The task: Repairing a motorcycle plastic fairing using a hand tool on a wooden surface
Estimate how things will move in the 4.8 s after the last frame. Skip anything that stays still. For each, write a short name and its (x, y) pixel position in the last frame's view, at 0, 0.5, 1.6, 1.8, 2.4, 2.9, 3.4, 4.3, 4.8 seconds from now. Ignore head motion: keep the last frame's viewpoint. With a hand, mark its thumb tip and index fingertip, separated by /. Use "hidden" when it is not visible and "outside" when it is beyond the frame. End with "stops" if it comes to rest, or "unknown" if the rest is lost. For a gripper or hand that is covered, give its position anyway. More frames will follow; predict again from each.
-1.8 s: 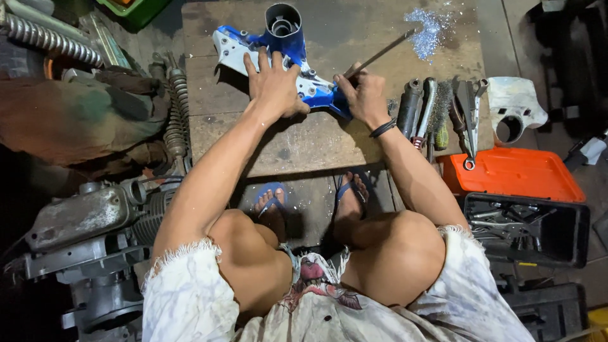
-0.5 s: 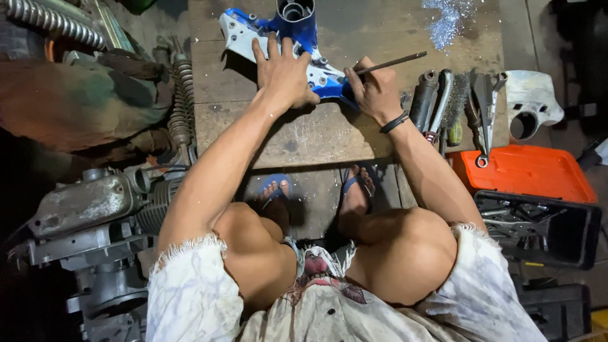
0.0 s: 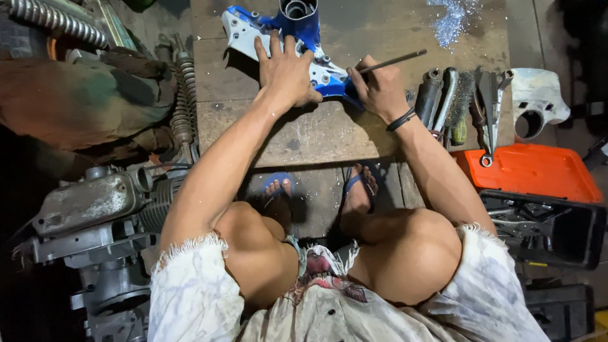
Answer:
long thin metal file: (387, 64) (400, 72) (402, 62) (414, 42) (422, 56) (397, 39) (388, 41) stops
right hand: (349, 70)/(359, 77) (356, 71)/(361, 76) (355, 66)/(360, 70) (361, 60)/(362, 65) (372, 64)/(374, 76) (359, 63)/(360, 79) (353, 66)/(361, 74) (354, 67)/(359, 71) (351, 68)/(355, 73)

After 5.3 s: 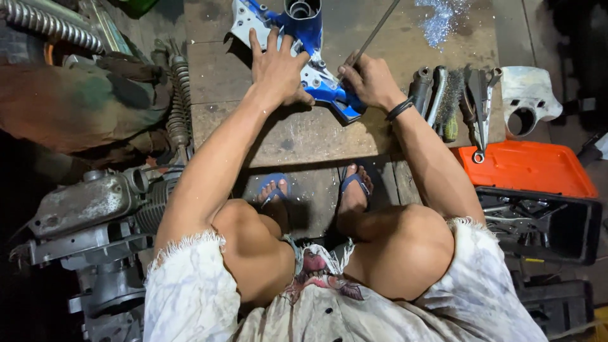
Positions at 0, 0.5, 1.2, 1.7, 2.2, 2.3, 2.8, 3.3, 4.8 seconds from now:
long thin metal file: (373, 34) (374, 35) (379, 36) (380, 34) (376, 32) (380, 32) (376, 31) (380, 32) (398, 55)

